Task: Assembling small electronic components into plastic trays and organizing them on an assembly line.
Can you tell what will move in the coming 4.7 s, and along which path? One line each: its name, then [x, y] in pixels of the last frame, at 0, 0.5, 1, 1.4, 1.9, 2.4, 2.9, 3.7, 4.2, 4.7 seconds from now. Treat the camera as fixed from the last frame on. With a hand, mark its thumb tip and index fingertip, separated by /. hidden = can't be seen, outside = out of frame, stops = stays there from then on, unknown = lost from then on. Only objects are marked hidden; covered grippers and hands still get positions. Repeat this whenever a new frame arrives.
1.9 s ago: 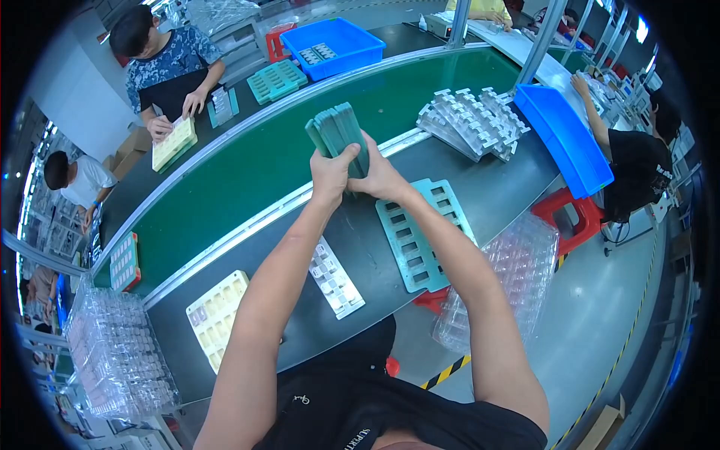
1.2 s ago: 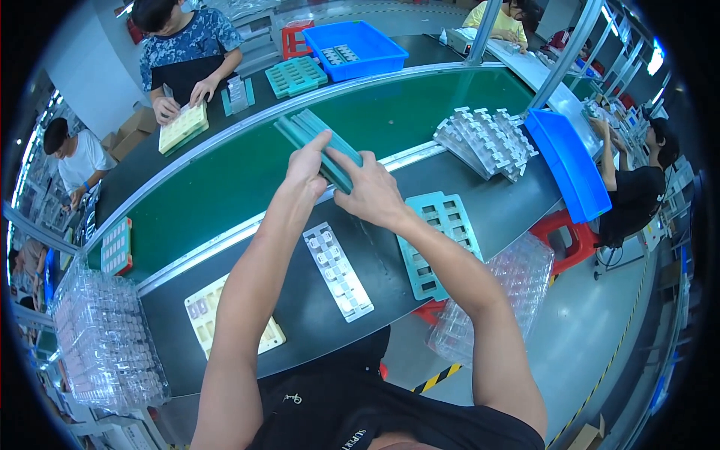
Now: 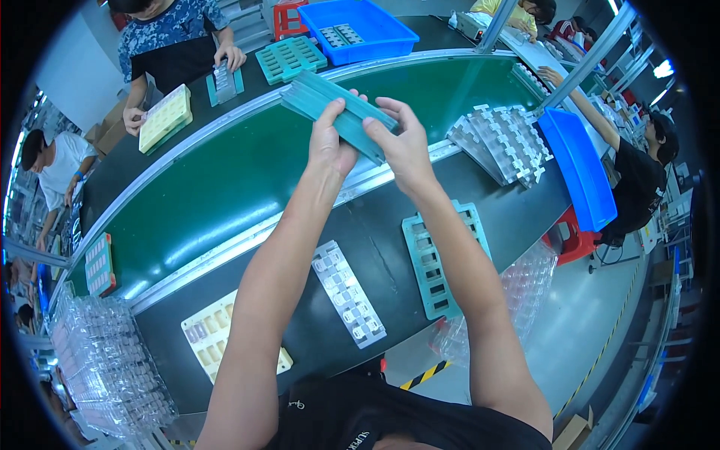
stack of narrow teal trays: [340, 115] [359, 118] [377, 100] [381, 103] [392, 27] [372, 29] [372, 29] hidden hidden hidden
left hand: [342, 97]/[348, 90] [367, 105]/[357, 100] [380, 94]/[375, 94] [368, 81]/[378, 92] [204, 177]/[208, 158] [172, 279]/[174, 245] [172, 325]/[173, 291] [132, 347]/[131, 321] [160, 341]/[157, 325] [260, 327]/[258, 310]
right hand: [359, 127]/[371, 99] [381, 141]/[394, 122] [375, 131]/[406, 109] [392, 120]/[413, 102] [387, 34]/[410, 28] [425, 98]/[425, 89] [465, 160]/[466, 158] [500, 137]/[506, 141] [403, 227]/[404, 204] [364, 330]/[393, 280]

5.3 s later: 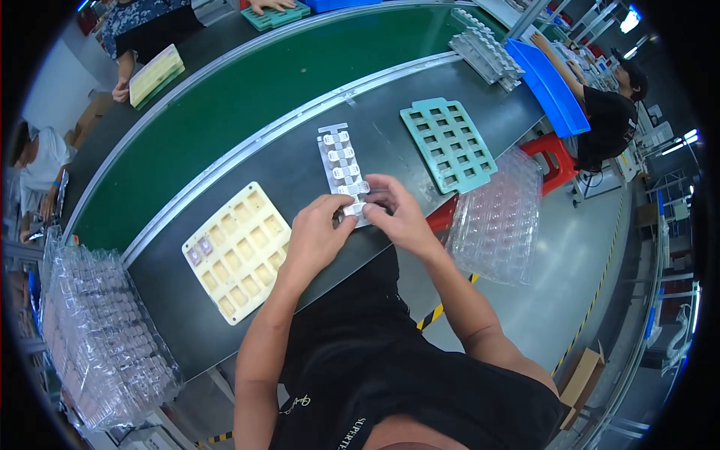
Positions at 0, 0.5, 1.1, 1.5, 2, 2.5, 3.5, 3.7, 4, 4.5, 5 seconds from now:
small pink component: [351, 210] [298, 216] [216, 228] [222, 228] [225, 224] [222, 227] [217, 233] stops
small pink component: hidden hidden [241, 210] [238, 215] [234, 220] stops
small pink component: hidden hidden [381, 221] [381, 221] [381, 221] [381, 221] [387, 215] [396, 198] [373, 182] [359, 187] [360, 187]
left hand: [351, 216]/[348, 200] [298, 219]/[299, 206] [205, 230]/[208, 215] [213, 225]/[214, 220] [216, 223]/[217, 219] [215, 218]/[216, 213] [336, 198]/[339, 183] [332, 201]/[335, 184] [312, 208]/[314, 192] [240, 209]/[242, 195] [164, 225]/[163, 214]
right hand: [364, 208]/[367, 178] [365, 194]/[363, 180] [257, 199]/[248, 188] [227, 208]/[225, 207] [231, 206]/[231, 205] [232, 204]/[230, 202] [390, 223]/[389, 198] [391, 205]/[393, 189] [381, 185]/[372, 166] [367, 190]/[366, 175] [371, 188]/[366, 175]

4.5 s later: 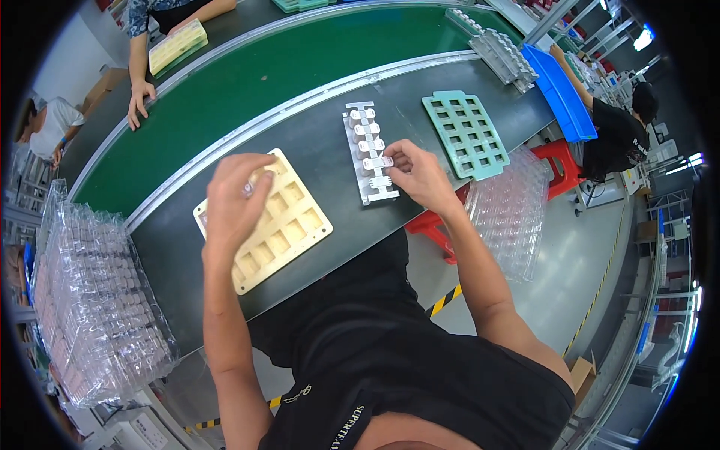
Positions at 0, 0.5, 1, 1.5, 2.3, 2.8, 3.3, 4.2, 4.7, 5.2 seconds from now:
small pink component: [384, 162] [385, 163] hidden hidden [414, 153] [398, 137] [284, 164] [282, 163] [286, 164] [274, 167]
left hand: [263, 173]/[266, 160] [176, 191]/[176, 180] [180, 196]/[176, 187] [193, 191]/[195, 182] [375, 167]/[371, 158] [266, 162]/[269, 152] [263, 179]/[259, 168] [269, 182]/[264, 170] stops
right hand: [388, 169]/[387, 155] [392, 167]/[387, 156] [374, 166]/[378, 145] [373, 169]/[393, 129] [422, 133]/[411, 130] [405, 135]/[402, 136] [287, 153]/[285, 150] [290, 172]/[281, 155] [292, 172]/[282, 154] [303, 203]/[286, 179]

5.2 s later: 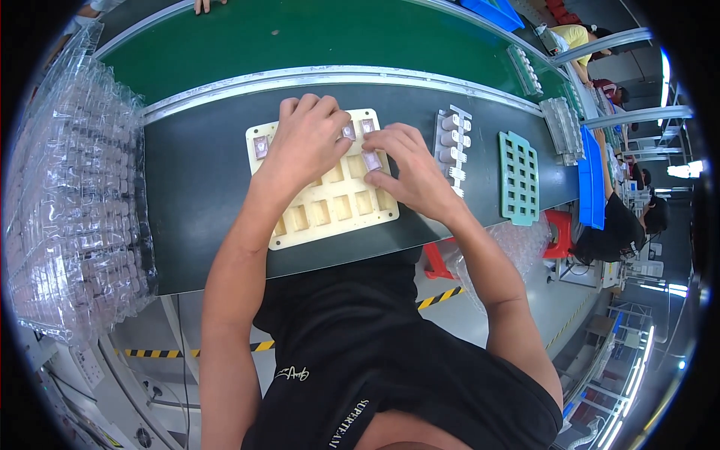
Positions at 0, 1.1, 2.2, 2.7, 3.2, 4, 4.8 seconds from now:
small pink component: hidden [453, 151] [473, 131] [383, 158] [354, 164] stops
small pink component: hidden hidden hidden [332, 153] [336, 168] [339, 171] [333, 170]
left hand: [343, 138]/[342, 121] [346, 135]/[351, 115] [448, 156]/[447, 149] [330, 160]/[334, 146] [333, 163]/[336, 159] [329, 163]/[335, 159] [439, 134]/[439, 127]
right hand: [374, 176]/[370, 145] [443, 157]/[446, 136] [483, 134]/[479, 123] [386, 161]/[387, 151] [358, 156]/[358, 149] [361, 171]/[359, 153] [468, 122]/[468, 123]

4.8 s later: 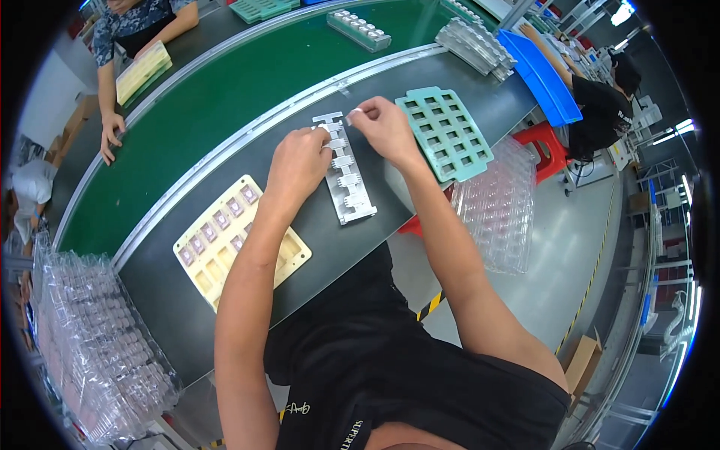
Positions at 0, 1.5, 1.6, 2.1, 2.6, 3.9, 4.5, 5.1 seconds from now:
metal component holder strip: [344, 168] [344, 168] [344, 168] [344, 168] [344, 168] [364, 132] [443, 58] [472, 58]
small pink component: [354, 116] [223, 253] stops
small pink component: [324, 134] [211, 269] [214, 270] [215, 268] hidden [210, 263] stops
small pink component: hidden hidden [328, 130] [318, 130] [186, 280] [200, 281] [198, 275] [198, 275]
left hand: [324, 148]/[323, 140] [215, 269]/[212, 255] [222, 274]/[217, 258] [225, 267]/[220, 254] [192, 279]/[188, 272] [204, 295]/[193, 276] [194, 305]/[181, 292] [185, 309]/[173, 303]
right hand: [350, 115]/[357, 113] [291, 155]/[288, 140] [324, 132]/[324, 117] [318, 129]/[321, 117] [201, 274]/[202, 258] [379, 142]/[377, 99] [454, 67]/[446, 50] [427, 43]/[433, 37]

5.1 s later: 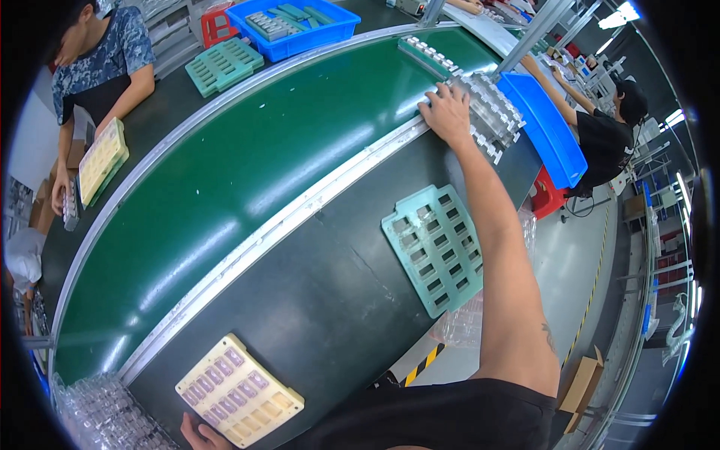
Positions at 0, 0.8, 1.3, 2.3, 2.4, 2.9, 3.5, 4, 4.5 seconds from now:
left hand: [198, 423]/[185, 414] [190, 414]/[182, 402] [195, 408]/[185, 395] [193, 420]/[162, 414] outside outside outside [151, 368]/[142, 358] [158, 367]/[155, 359]
right hand: [420, 104]/[426, 95] [481, 240]/[490, 227] [464, 232]/[480, 213] [243, 232]/[235, 222] [252, 198]/[245, 191] [247, 218]/[242, 209] [226, 246]/[225, 237] [229, 237]/[228, 230] [231, 240]/[228, 230]

